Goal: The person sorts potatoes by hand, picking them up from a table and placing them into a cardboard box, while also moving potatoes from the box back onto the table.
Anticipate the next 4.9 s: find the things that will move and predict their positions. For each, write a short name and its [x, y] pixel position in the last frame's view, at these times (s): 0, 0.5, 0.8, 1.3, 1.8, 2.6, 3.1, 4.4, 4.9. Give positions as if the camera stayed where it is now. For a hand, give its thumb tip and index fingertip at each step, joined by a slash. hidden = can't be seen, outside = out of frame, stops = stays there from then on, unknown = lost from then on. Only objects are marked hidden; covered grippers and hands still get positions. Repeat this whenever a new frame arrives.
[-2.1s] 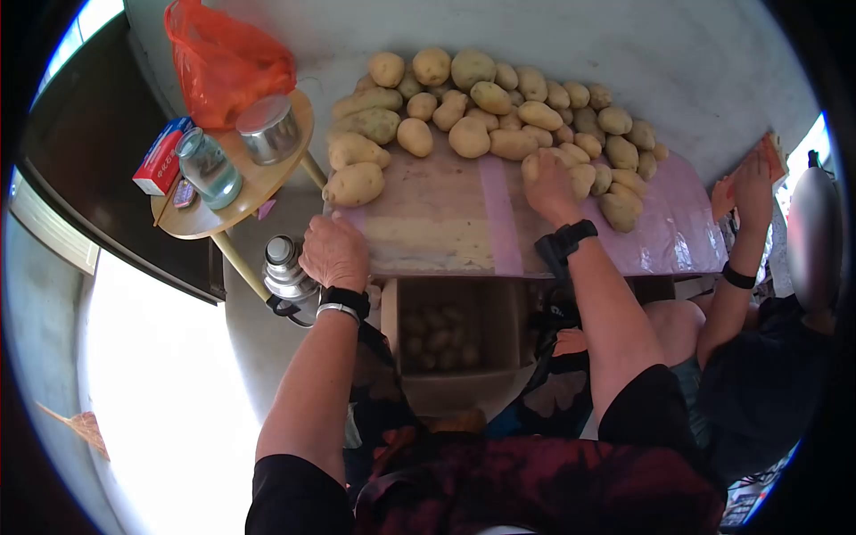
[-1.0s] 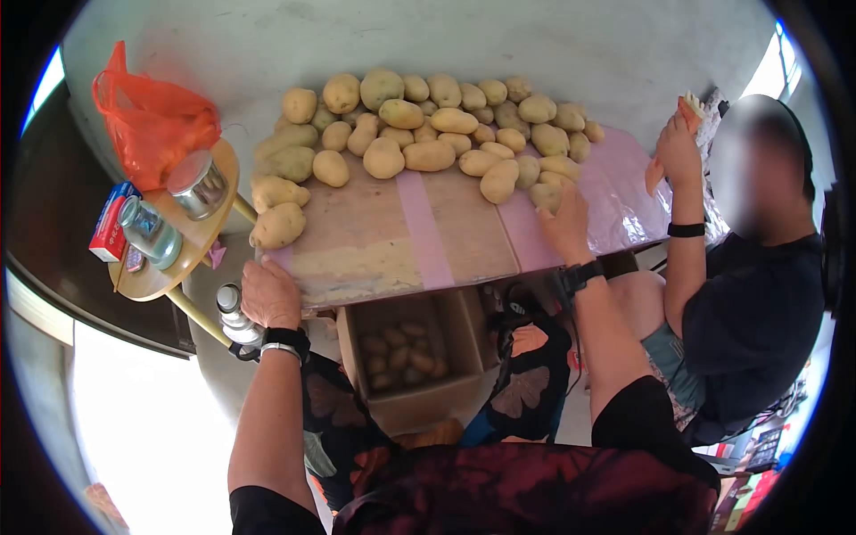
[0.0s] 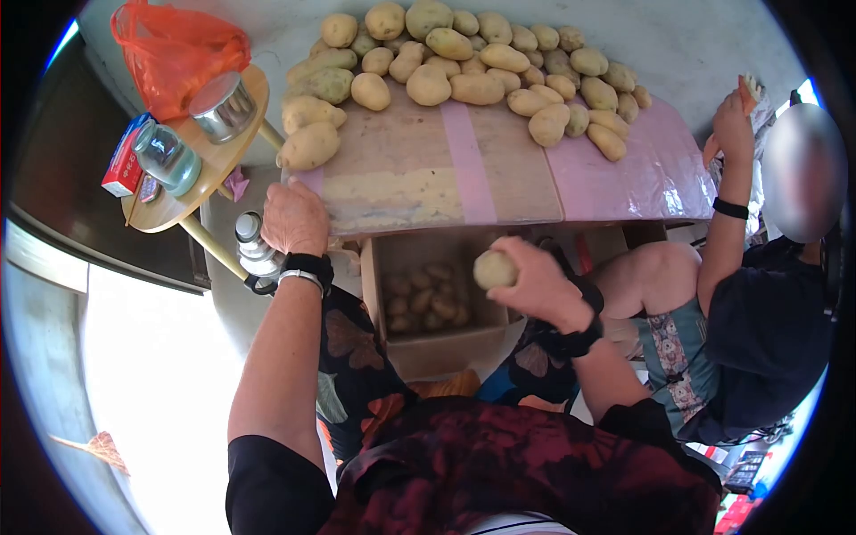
pale oval potato: [548, 124] [548, 124] [543, 124] [547, 170] [473, 277] hidden hidden hidden hidden
yellow oval potato: [528, 103] [528, 103] [528, 103] [528, 103] [528, 103] [523, 100] [528, 139] hidden hidden
large tapered potato: [309, 147] [309, 147] [309, 147] [309, 147] [309, 147] [309, 147] [309, 147] [306, 148] [326, 168]
right hand: [494, 292]/[497, 250] [539, 155]/[555, 128] [537, 129]/[553, 98] [543, 191]/[554, 163] [473, 292]/[481, 261] [522, 112]/[531, 90] [521, 155]/[527, 122] [310, 141]/[303, 116] [326, 182]/[309, 150]

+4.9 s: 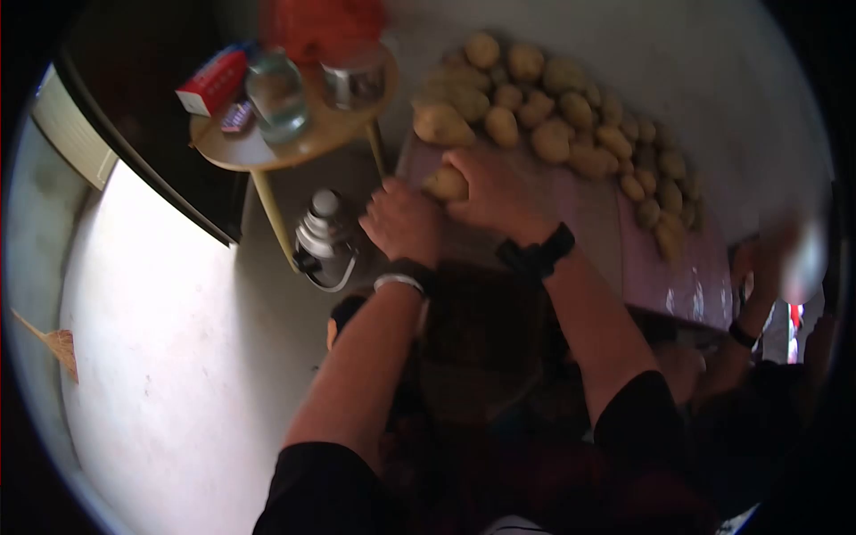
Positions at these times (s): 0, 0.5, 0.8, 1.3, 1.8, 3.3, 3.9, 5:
large tapered potato: [445, 183] [497, 323] hidden hidden hidden hidden hidden hidden
egg-shaped yellow potato: [502, 127] [502, 127] [502, 127] [502, 127] [502, 127] [497, 121] [500, 248] hidden
right hand: [455, 200]/[450, 163] [500, 345]/[505, 309] [523, 324]/[528, 311] [435, 141]/[442, 101] [442, 162]/[448, 124] [494, 130]/[506, 102] [504, 264]/[509, 230] [635, 267]/[646, 262]

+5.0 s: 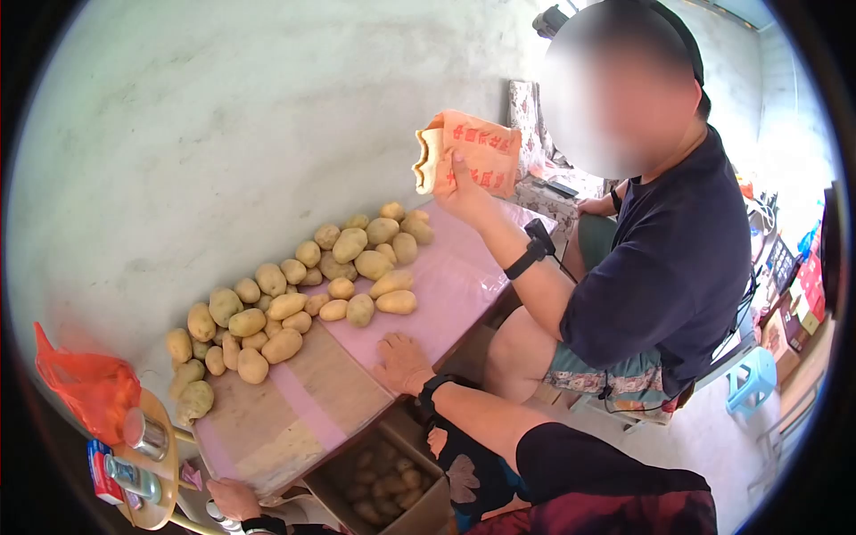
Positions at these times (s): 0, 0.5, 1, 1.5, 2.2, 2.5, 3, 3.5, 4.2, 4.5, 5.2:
round pale potato: [253, 366] [253, 366] [253, 360] [258, 367] [357, 470] [380, 478] hidden hidden hidden hidden hidden
elongated tan potato: [231, 352] [231, 352] [231, 352] [231, 352] [231, 352] [231, 352] [231, 352] [231, 352] [231, 341] [231, 343] [249, 366]
left hand: [219, 477]/[219, 483] [225, 413]/[213, 405] [264, 369]/[242, 352] [268, 375]/[242, 351] [378, 483]/[350, 454] [396, 482]/[367, 469] [396, 485]/[383, 479] [365, 459]/[359, 451] [236, 348]/[221, 342] [243, 352]/[225, 346] [260, 366]/[240, 354]

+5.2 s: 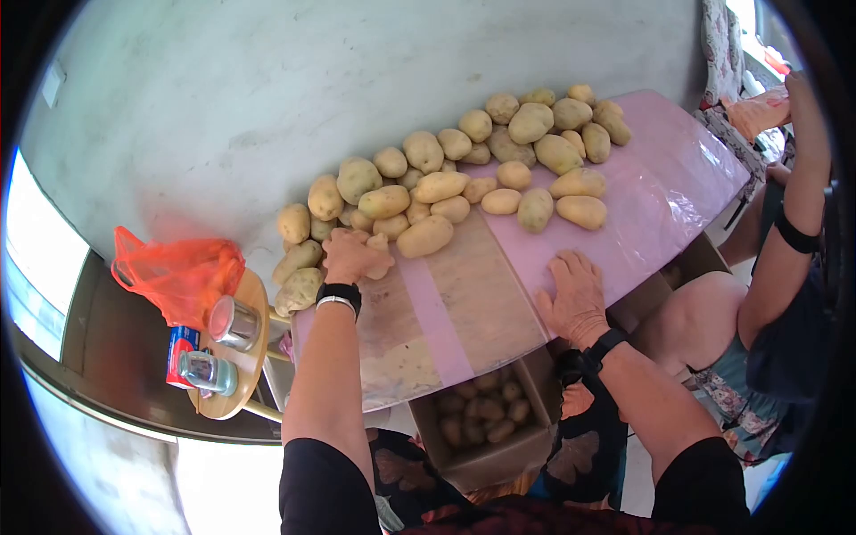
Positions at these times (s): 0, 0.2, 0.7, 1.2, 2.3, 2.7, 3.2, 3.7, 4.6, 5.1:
small oval potato: hidden [392, 253] [408, 309] [403, 328] [462, 387] [472, 446] hidden hidden hidden hidden
elongated tan potato: [377, 257] [386, 278] [428, 338] [454, 428] hidden hidden hidden hidden hidden hidden
long tan potato: [425, 237] [425, 237] [425, 237] [425, 237] [425, 237] [425, 237] [425, 237] [425, 237] [377, 303] [295, 323]
left hand: [390, 260]/[368, 241] [403, 274]/[381, 253] [440, 355]/[425, 322] [468, 437]/[457, 421] [464, 391]/[456, 364] [474, 437]/[474, 419] [305, 377]/[304, 383] stops
right hand: [544, 292]/[553, 267] [542, 293]/[552, 268] [544, 291]/[553, 268] [546, 289]/[553, 271] [543, 290]/[552, 269] [543, 290]/[553, 268] [545, 290]/[552, 268] [524, 283]/[529, 267] [378, 326]/[369, 295] [302, 331]/[290, 312]

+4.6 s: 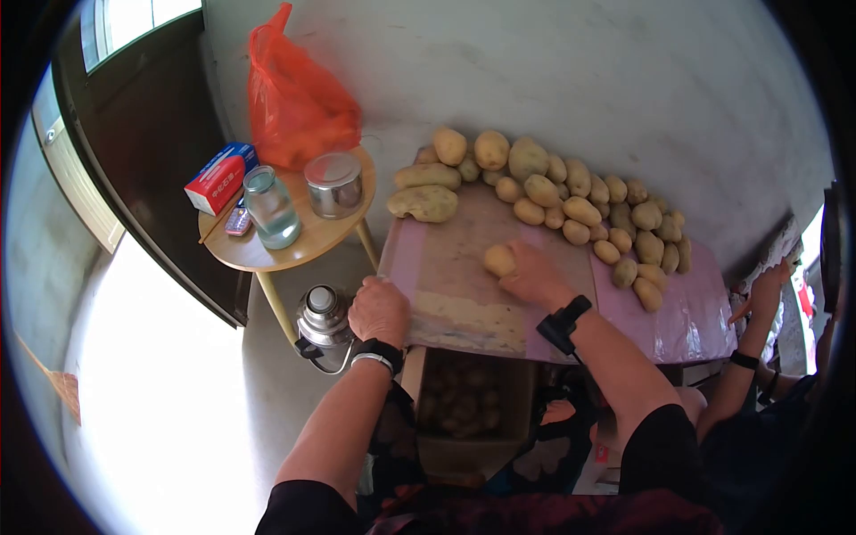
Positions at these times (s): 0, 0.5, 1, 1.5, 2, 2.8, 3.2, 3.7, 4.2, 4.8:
long tan potato: [503, 261] [411, 228] [419, 228] stops
yellow-green oblong potato: [542, 190] [542, 190] [541, 188] [540, 186] [418, 261] stops
long pale yellow potato: [582, 211] [582, 211] [582, 211] [582, 211] [582, 211] [582, 211] [577, 210] [551, 310] [528, 419] hidden
small tan oval potato: [576, 231] [576, 231] [576, 231] [576, 231] [576, 231] [576, 231] [576, 231] [576, 231] [576, 231] [559, 239]
right hand: [504, 279]/[508, 250] [419, 238]/[422, 215] [525, 192]/[530, 167] [536, 192]/[548, 171] [428, 258]/[440, 238] [547, 239]/[556, 218] [571, 220]/[584, 206] [544, 335]/[545, 302] [537, 411]/[537, 391] [555, 246]/[563, 234]

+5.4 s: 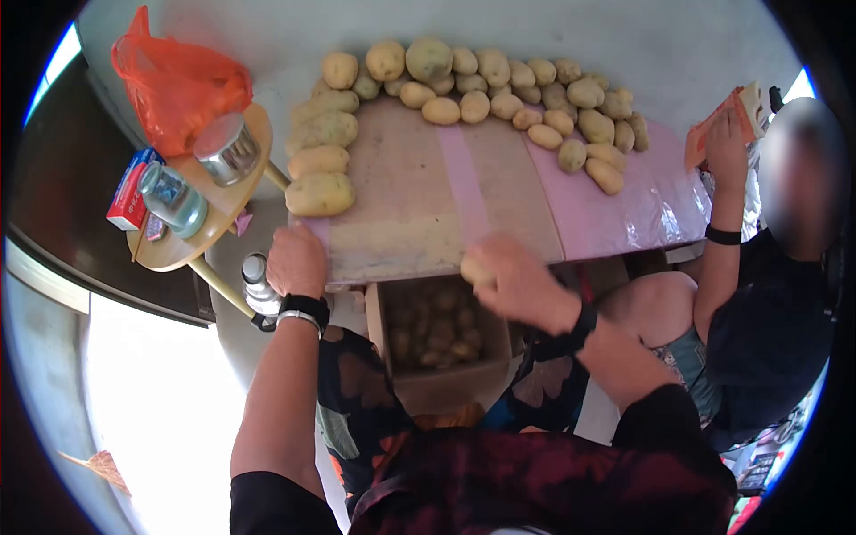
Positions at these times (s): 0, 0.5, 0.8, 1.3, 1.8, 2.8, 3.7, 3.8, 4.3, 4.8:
small yellow potato: [417, 95] [417, 95] [417, 95] [400, 99] [397, 111] [474, 204] [474, 310] [470, 313] hidden hidden
right hand: [483, 281]/[476, 262] [462, 200]/[461, 178] [421, 113]/[432, 95] [403, 112]/[408, 86] [395, 124]/[403, 101] [471, 226]/[482, 192] [463, 321]/[472, 303] [461, 329]/[471, 310] [431, 359]/[428, 339] [562, 167]/[575, 152]

